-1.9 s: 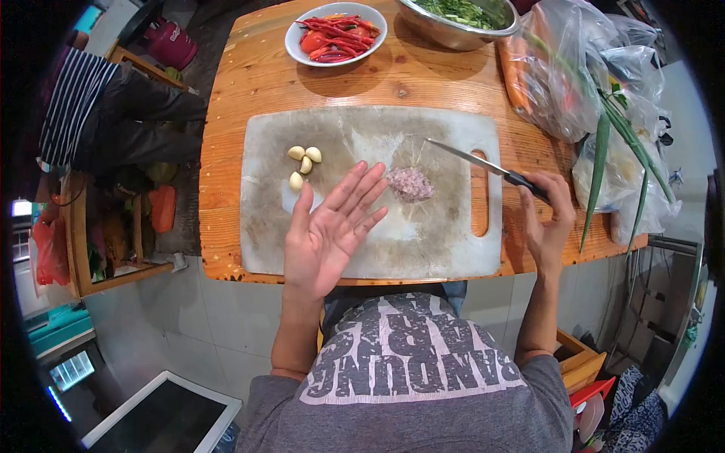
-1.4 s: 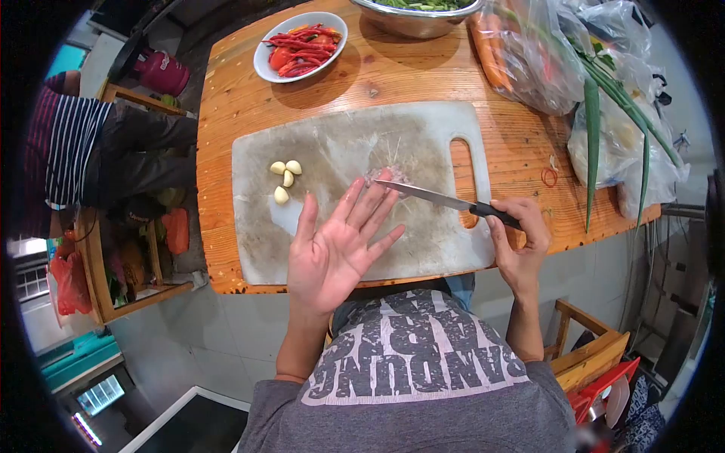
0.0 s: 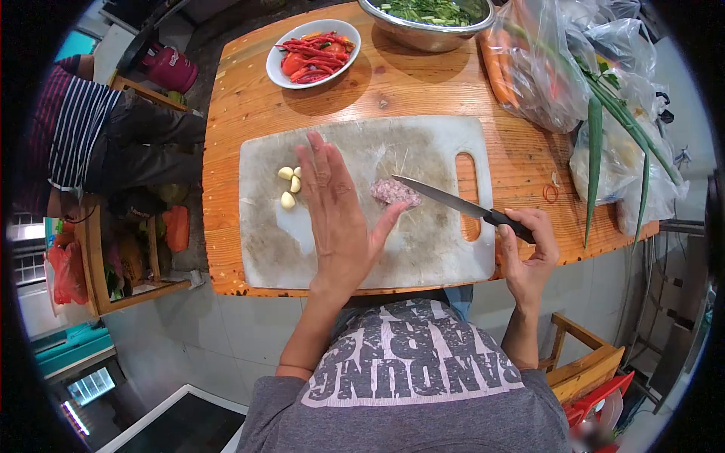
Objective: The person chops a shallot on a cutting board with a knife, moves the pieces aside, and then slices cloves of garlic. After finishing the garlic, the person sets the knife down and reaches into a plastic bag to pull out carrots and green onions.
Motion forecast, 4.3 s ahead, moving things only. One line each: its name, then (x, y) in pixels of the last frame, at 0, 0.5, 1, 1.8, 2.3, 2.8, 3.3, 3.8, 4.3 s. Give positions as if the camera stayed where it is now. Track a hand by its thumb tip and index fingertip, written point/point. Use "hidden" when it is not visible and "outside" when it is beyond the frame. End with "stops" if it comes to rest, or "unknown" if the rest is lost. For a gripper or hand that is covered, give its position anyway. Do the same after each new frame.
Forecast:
black-handled kitchen knife: (467, 208) (459, 214) (444, 225) (448, 223) (454, 213) (452, 220) (456, 211) (460, 211) (470, 189)
left hand: (401, 203)/(329, 139) (395, 200)/(334, 143) (399, 203)/(334, 135) (372, 191)/(311, 130) (387, 197)/(330, 128) (398, 219)/(379, 206) (387, 206)/(319, 177) (384, 203)/(318, 171) (375, 241)/(346, 166)
right hand: (502, 227)/(508, 212) (494, 228)/(499, 214) (487, 238)/(493, 222) (489, 238)/(497, 223) (489, 233)/(498, 217) (494, 231)/(502, 213) (500, 222)/(507, 205) (497, 226)/(505, 212) (508, 215)/(514, 195)

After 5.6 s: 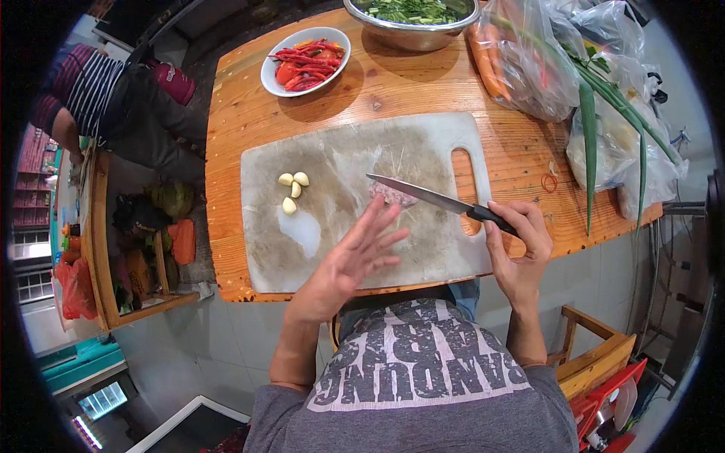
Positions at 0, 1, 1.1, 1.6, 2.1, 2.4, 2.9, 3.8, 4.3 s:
black-handled kitchen knife: (447, 203) (441, 215) (436, 222) (448, 206) (438, 234) (443, 223) (457, 204) (440, 231) (450, 211)
left hand: (352, 296)/(378, 195) (324, 219)/(377, 196) (326, 220)/(374, 195) (330, 225)/(381, 206) (328, 223)/(376, 203) (329, 223)/(382, 207) (283, 227)/(352, 209) (311, 218)/(383, 206) (288, 239)/(375, 212)
right hand: (486, 225)/(492, 203) (477, 231)/(481, 214) (476, 236)/(479, 219) (487, 224)/(490, 206) (478, 240)/(479, 223) (482, 231)/(484, 213) (495, 218)/(499, 200) (480, 239)/(482, 221) (489, 227)/(495, 210)

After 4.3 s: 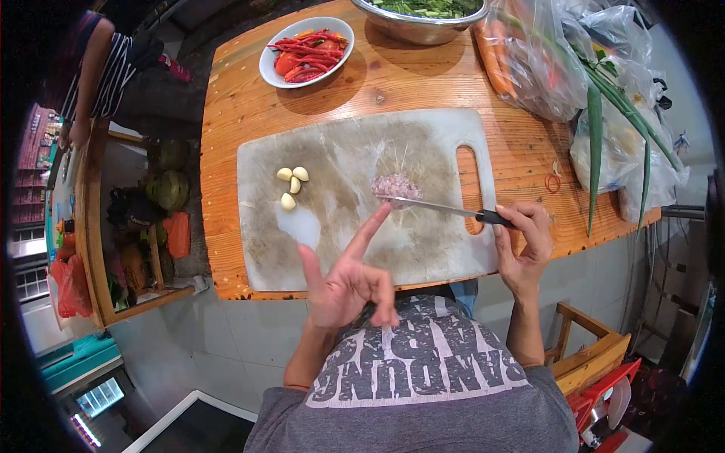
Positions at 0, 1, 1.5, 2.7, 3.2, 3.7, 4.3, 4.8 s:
black-handled kitchen knife: (453, 210) (471, 197) (464, 171) (483, 188) (502, 185) (492, 193) (499, 198) (502, 198)
white plastic cutting board: (367, 199) (367, 199) (367, 199) (383, 197) (397, 188) stops
left hand: (288, 238)/(377, 210) (223, 262)/(220, 224) (343, 223)/(335, 189) (282, 272)/(262, 235) (356, 248)/(343, 217) (353, 239)/(344, 212) (355, 237)/(349, 213) (340, 234)/(320, 204)
right hand: (492, 227)/(499, 210) (498, 217)/(503, 201) (497, 193)/(502, 179) (507, 210)/(505, 199) (529, 211)/(500, 215) (513, 215)/(513, 200) (516, 229)/(524, 208) (518, 232)/(526, 211)

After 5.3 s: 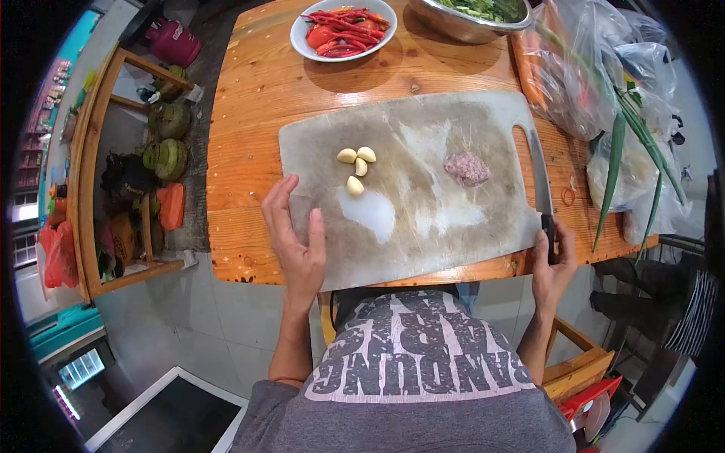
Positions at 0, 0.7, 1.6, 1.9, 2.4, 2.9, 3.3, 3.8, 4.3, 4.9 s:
black-handled kitchen knife: (543, 195) (502, 207) (446, 243) (451, 245) (442, 237) (451, 241) (455, 250) (445, 241) (460, 251) (472, 253)
peeled garlic clove: (355, 185) (363, 181) (412, 216) stops
left hand: (314, 213)/(294, 178) (375, 192)/(366, 171) (418, 223)/(416, 210) stops
right hand: (541, 232)/(548, 216) (509, 238)/(503, 199) (470, 292)/(461, 252) (476, 294)/(467, 251) (468, 287)/(456, 244) (479, 286)/(467, 246) (482, 298)/(471, 255) (468, 287)/(460, 242) (487, 294)/(476, 254) (499, 290)/(488, 255)

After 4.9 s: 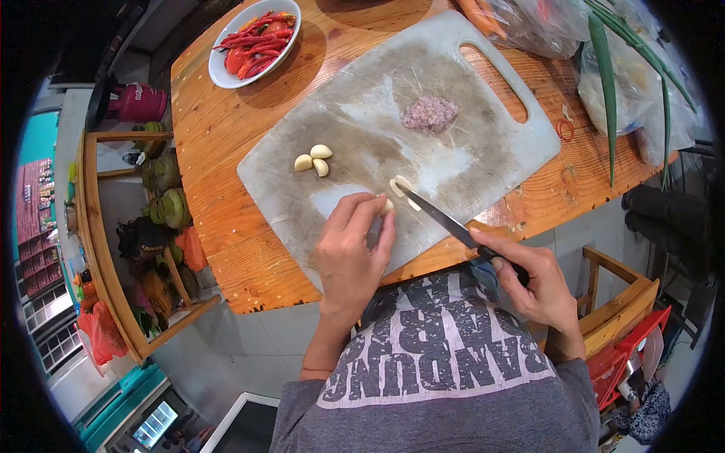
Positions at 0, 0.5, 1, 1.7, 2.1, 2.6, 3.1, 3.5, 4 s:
black-handled kitchen knife: (459, 231) (439, 229) (436, 225) (445, 232) (439, 229) (446, 234) (427, 227) (442, 236) (434, 231)
right hand: (501, 264)/(477, 229) (483, 277)/(458, 234) (477, 271)/(453, 229) (493, 267)/(465, 233) (483, 270)/(456, 228) (493, 270)/(466, 236) (466, 263)/(439, 228) (486, 273)/(460, 236) (477, 274)/(450, 231)

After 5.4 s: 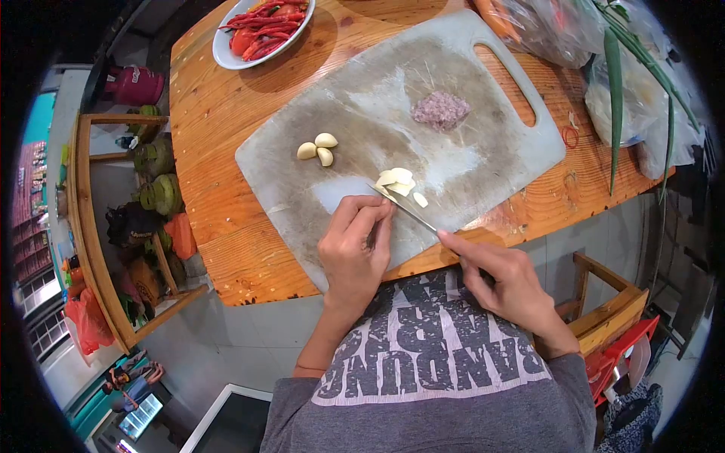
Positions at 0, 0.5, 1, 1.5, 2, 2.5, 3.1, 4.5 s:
black-handled kitchen knife: (428, 226) (445, 232) (426, 225) (445, 231) (434, 226) (464, 212) (500, 223) (437, 233)
peeled garlic clove: (386, 198) (387, 198) (387, 200) (388, 198) (389, 196) (393, 184) (394, 175) (394, 175)
peeled garlic clove: (325, 156) (325, 156) (325, 156) (325, 156) (325, 156) (325, 156) (325, 156) (384, 216)
left hand: (388, 212)/(386, 206) (388, 212)/(386, 206) (386, 214)/(385, 206) (389, 213)/(387, 207) (387, 212)/(386, 206) (388, 200)/(380, 180) (405, 200)/(410, 184) (386, 229)/(382, 213)
right hand: (470, 268)/(444, 229) (485, 271)/(463, 234) (466, 259)/(440, 224) (482, 261)/(463, 229) (470, 261)/(447, 223) (494, 242)/(487, 215) (532, 256)/(532, 229) (477, 271)/(456, 237)

